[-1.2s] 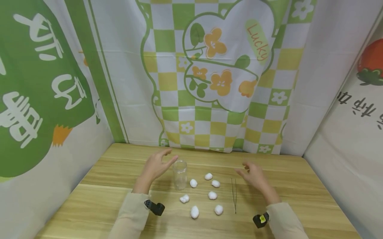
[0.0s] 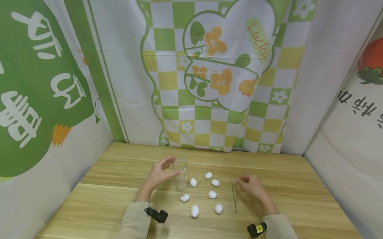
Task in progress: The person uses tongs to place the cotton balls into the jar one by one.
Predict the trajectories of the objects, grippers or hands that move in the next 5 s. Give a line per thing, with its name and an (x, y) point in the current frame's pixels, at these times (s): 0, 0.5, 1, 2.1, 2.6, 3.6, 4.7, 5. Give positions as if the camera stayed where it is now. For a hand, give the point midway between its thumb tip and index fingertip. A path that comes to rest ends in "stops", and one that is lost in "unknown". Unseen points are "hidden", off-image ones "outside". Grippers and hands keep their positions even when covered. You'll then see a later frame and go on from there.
right hand: (231, 179) (231, 187) (229, 192) (228, 194) (230, 194) (226, 190) (225, 191) (224, 193)

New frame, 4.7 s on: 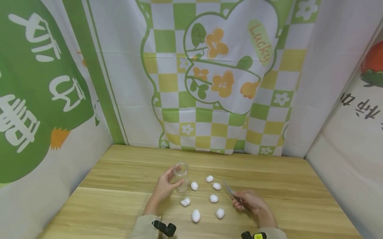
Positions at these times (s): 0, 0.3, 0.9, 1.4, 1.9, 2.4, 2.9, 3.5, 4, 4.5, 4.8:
metal tweezers: (236, 197) (235, 200) (233, 200) (232, 198) (232, 197) (231, 196) (232, 194) (231, 192) (229, 189) (226, 185) (224, 184)
white cotton ball: (217, 187) (217, 187) (217, 187) (217, 185) (217, 184) (217, 183) (217, 181) (216, 180) (213, 177) (209, 173) (207, 172)
right hand: (226, 195) (225, 197) (225, 198) (223, 196) (223, 195) (223, 194) (224, 193) (225, 191) (223, 189) (220, 186) (218, 184)

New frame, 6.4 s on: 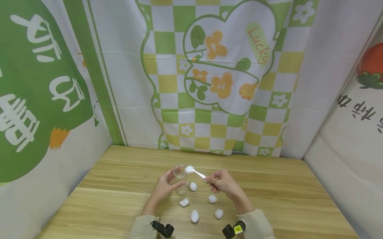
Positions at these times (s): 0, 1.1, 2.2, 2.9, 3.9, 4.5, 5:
metal tweezers: (207, 179) (201, 178) (202, 179) (209, 179) (219, 182) (222, 185) (223, 188)
white cotton ball: (189, 169) (183, 169) (181, 183) stops
right hand: (200, 181) (194, 179) (197, 182) (203, 181) (211, 182) (213, 184) (214, 186)

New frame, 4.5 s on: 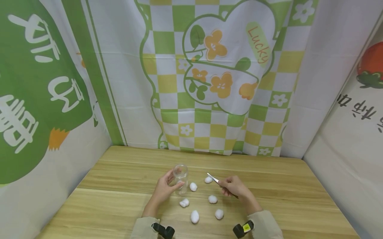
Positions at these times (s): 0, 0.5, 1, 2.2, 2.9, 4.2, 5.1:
white cotton ball: (208, 180) (208, 180) (208, 180) (208, 179) (208, 179) (208, 176) (203, 172)

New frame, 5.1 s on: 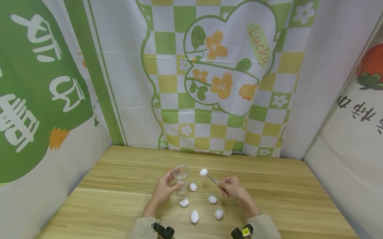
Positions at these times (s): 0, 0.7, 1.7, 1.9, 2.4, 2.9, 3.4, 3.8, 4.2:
metal tweezers: (219, 186) (216, 182) (210, 177) (208, 177) (205, 177) (201, 179) stops
white cotton ball: (203, 172) (199, 169) (193, 165) (191, 164) (188, 166) (183, 168) (185, 187) stops
right hand: (213, 184) (209, 182) (204, 179) (202, 178) (198, 179) (194, 180) (194, 181) (194, 181) (197, 182)

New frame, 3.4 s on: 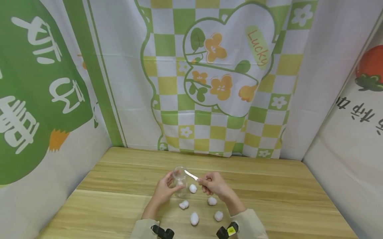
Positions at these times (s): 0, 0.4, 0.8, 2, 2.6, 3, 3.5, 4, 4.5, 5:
metal tweezers: (200, 181) (200, 181) (202, 181) (205, 185) (208, 189) (209, 190) (210, 192) (209, 195) stops
right hand: (193, 183) (194, 183) (197, 184) (199, 187) (201, 189) (201, 190) (202, 191) (203, 193) stops

